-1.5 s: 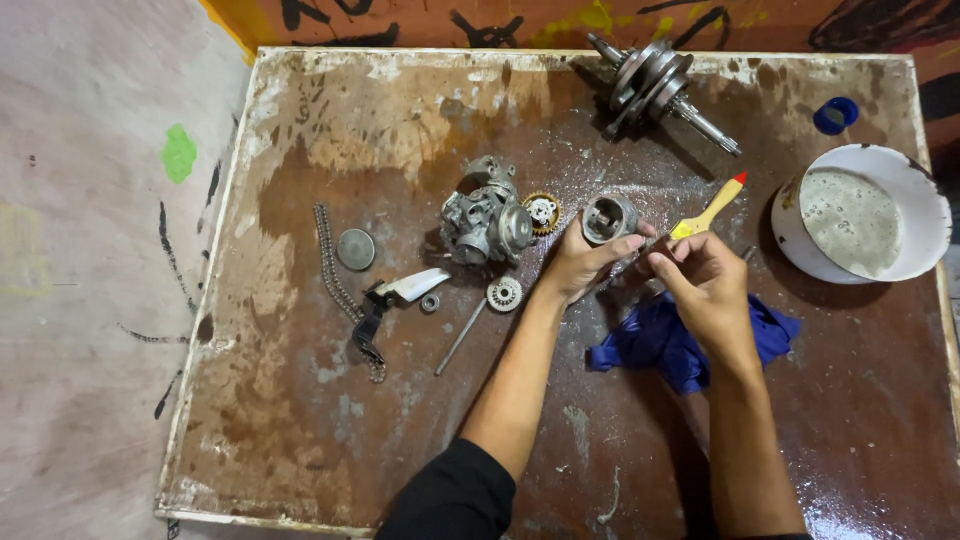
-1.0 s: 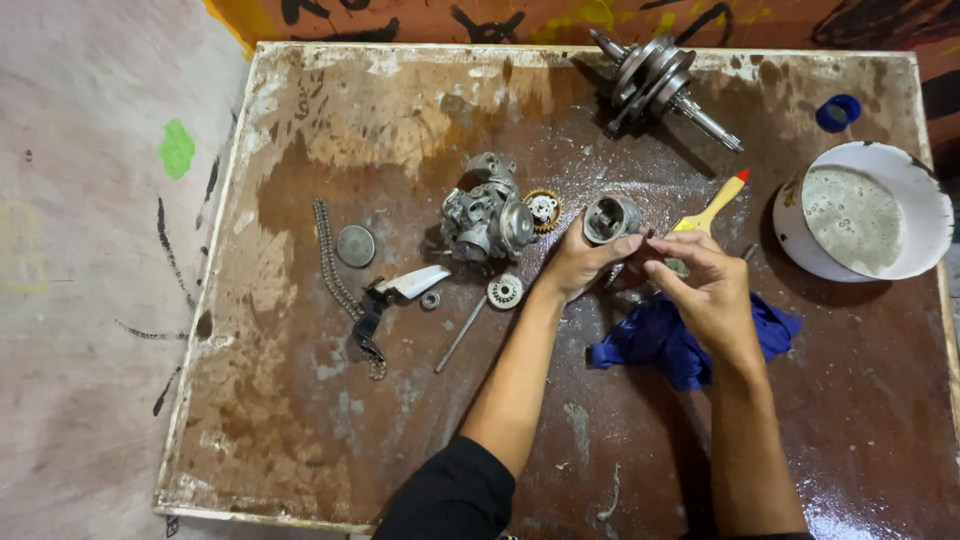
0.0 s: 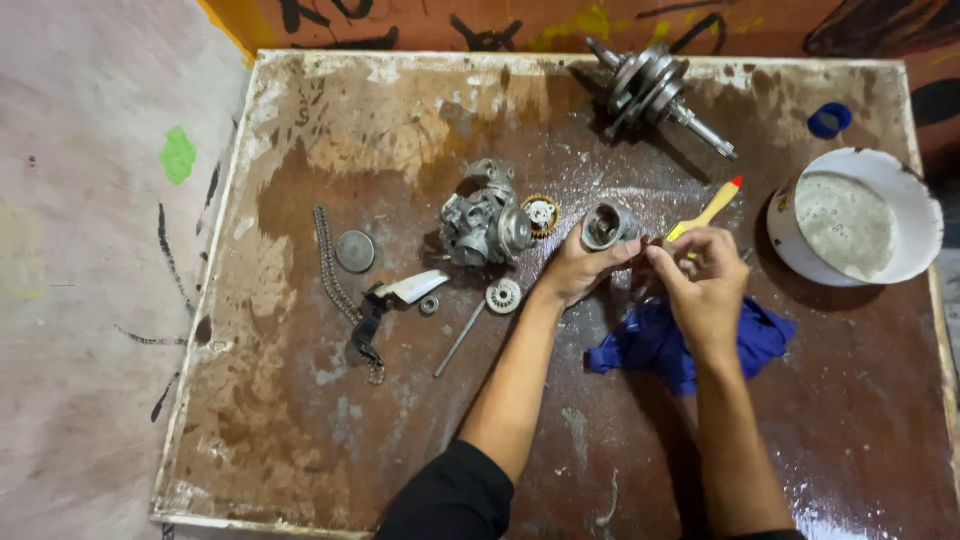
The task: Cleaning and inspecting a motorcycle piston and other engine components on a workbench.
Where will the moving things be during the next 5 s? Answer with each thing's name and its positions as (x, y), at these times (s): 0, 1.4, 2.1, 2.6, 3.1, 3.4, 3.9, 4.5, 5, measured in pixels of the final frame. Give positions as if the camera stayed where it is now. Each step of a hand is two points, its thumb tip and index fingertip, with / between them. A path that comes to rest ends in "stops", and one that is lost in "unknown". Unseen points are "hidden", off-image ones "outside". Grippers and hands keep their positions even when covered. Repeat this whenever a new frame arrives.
left hand: (633, 249)/(630, 229) (633, 239)/(615, 213) (639, 244)/(620, 215) (627, 237)/(617, 216) (640, 242)/(627, 217) (634, 245)/(624, 228) (633, 237)/(618, 193) (599, 213)/(618, 191) (637, 234)/(605, 204)
right hand: (655, 254)/(678, 242) (655, 248)/(672, 229) (653, 248)/(657, 238) (646, 251)/(647, 233) (654, 253)/(658, 248) (648, 254)/(653, 240) (675, 247)/(671, 245) (684, 246)/(677, 249) (669, 254)/(664, 252)

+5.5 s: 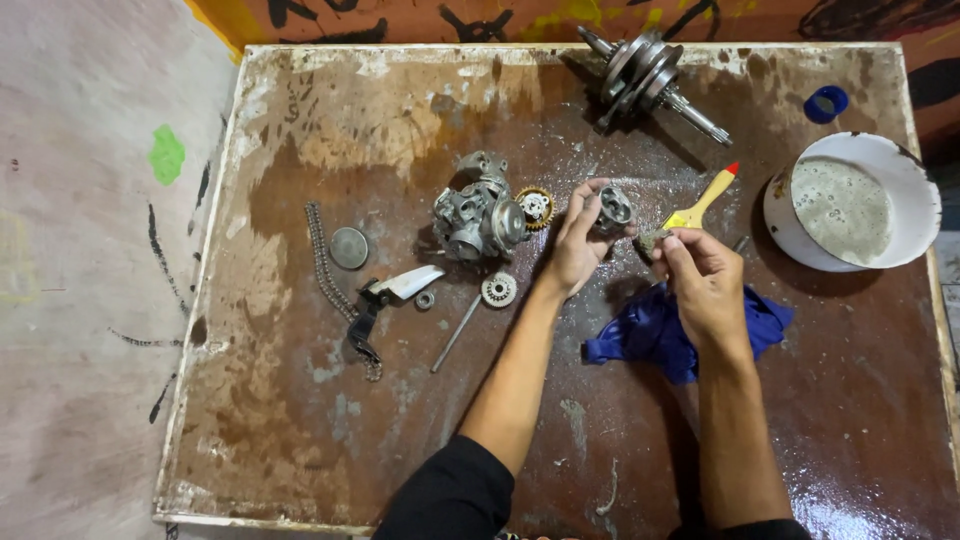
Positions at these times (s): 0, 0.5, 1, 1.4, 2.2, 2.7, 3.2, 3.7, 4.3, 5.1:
grey metal piston: (610, 210) (608, 212) (610, 216) (615, 214) (609, 222) (613, 221) (615, 225) (613, 225) (610, 228) (621, 230)
left hand: (598, 199)/(608, 184) (602, 202)/(608, 183) (607, 208)/(604, 188) (617, 212)/(609, 191) (615, 218)/(609, 213) (616, 220)/(609, 208) (621, 228)/(611, 212) (618, 226)/(611, 210) (616, 232)/(608, 214) (625, 234)/(612, 210)
right hand: (668, 244)/(659, 242) (644, 248)/(641, 238) (637, 242)/(638, 237) (641, 234)/(645, 235) (642, 244)/(646, 243) (648, 236)/(646, 231) (651, 239)/(653, 230) (648, 245)/(649, 236) (643, 248)/(646, 245) (657, 254)/(656, 248)

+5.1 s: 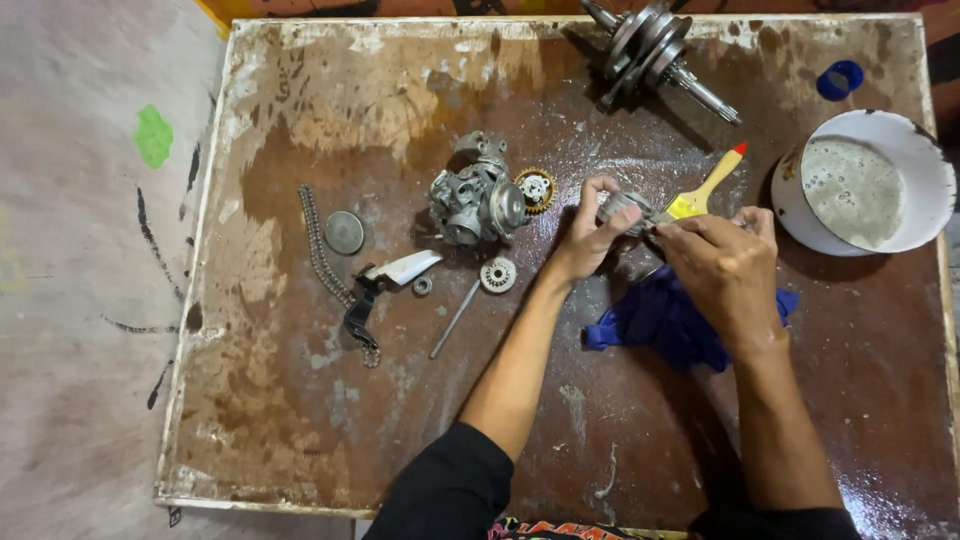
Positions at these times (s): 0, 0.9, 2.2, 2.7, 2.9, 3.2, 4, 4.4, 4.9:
grey metal piston: (626, 213) (626, 230) (600, 225) (608, 228) (605, 225) (601, 219) (597, 222) (602, 227) (605, 232)
small thin metal pin: (651, 226) (657, 237) (620, 250) (623, 253) (618, 249) (619, 239) (615, 242) (620, 251) (621, 257)
left hand: (630, 217)/(616, 192) (650, 246)/(639, 229) (594, 217)/(625, 209) (599, 223)/(632, 214) (591, 220)/(627, 211) (592, 207)/(622, 203) (590, 212)/(620, 207) (593, 219)/(625, 213) (596, 224)/(632, 220)
right hand: (663, 238)/(662, 232) (668, 246)/(671, 240) (622, 264)/(635, 250) (628, 261)/(615, 269) (624, 260)/(614, 264) (624, 250)/(630, 245) (616, 252)/(620, 243) (619, 259)/(629, 246) (623, 268)/(618, 270)

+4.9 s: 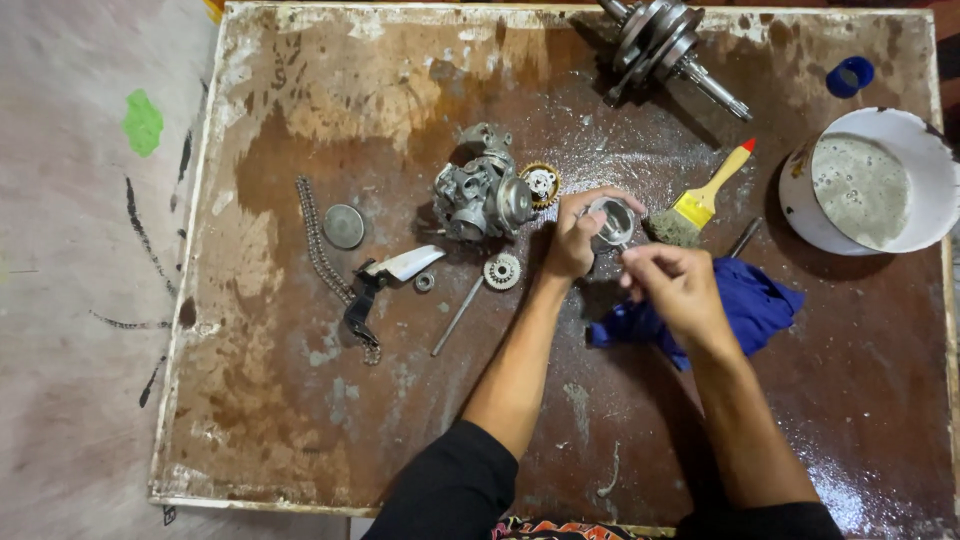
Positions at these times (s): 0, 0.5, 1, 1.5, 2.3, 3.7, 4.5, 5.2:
grey metal piston: (609, 224) (614, 220) (609, 222) (608, 220) (617, 222) (600, 223) (598, 222) (591, 215)
small thin metal pin: (624, 249) (628, 247) (627, 247) (624, 246) (630, 247) (613, 246) (614, 244) (607, 240)
left hand: (601, 215)/(637, 212) (610, 205)/(637, 207) (607, 208)/(633, 208) (603, 208)/(632, 206) (608, 210)/(639, 211) (584, 207)/(619, 215) (587, 208)/(619, 209) (576, 203)/(612, 203)
right hand: (626, 261)/(620, 262) (626, 257)/(636, 252) (636, 253)/(636, 244) (628, 254)/(635, 248) (631, 251)/(640, 245) (616, 257)/(615, 260) (617, 254)/(608, 255) (601, 256)/(615, 240)

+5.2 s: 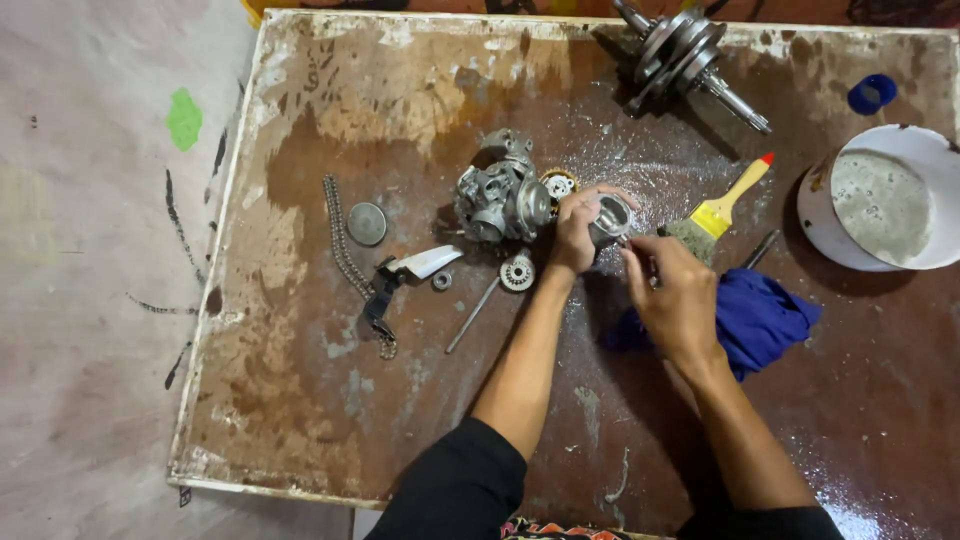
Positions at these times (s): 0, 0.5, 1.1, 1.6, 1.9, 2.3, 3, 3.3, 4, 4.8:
right hand: (618, 257)/(633, 242) (630, 255)/(621, 263) (640, 251)/(630, 266) (638, 249)/(630, 256) (632, 251)/(638, 239) (635, 244)/(634, 240) (633, 250)/(633, 252) (631, 246)/(637, 239) (633, 247)/(627, 253) (635, 268)/(645, 249)

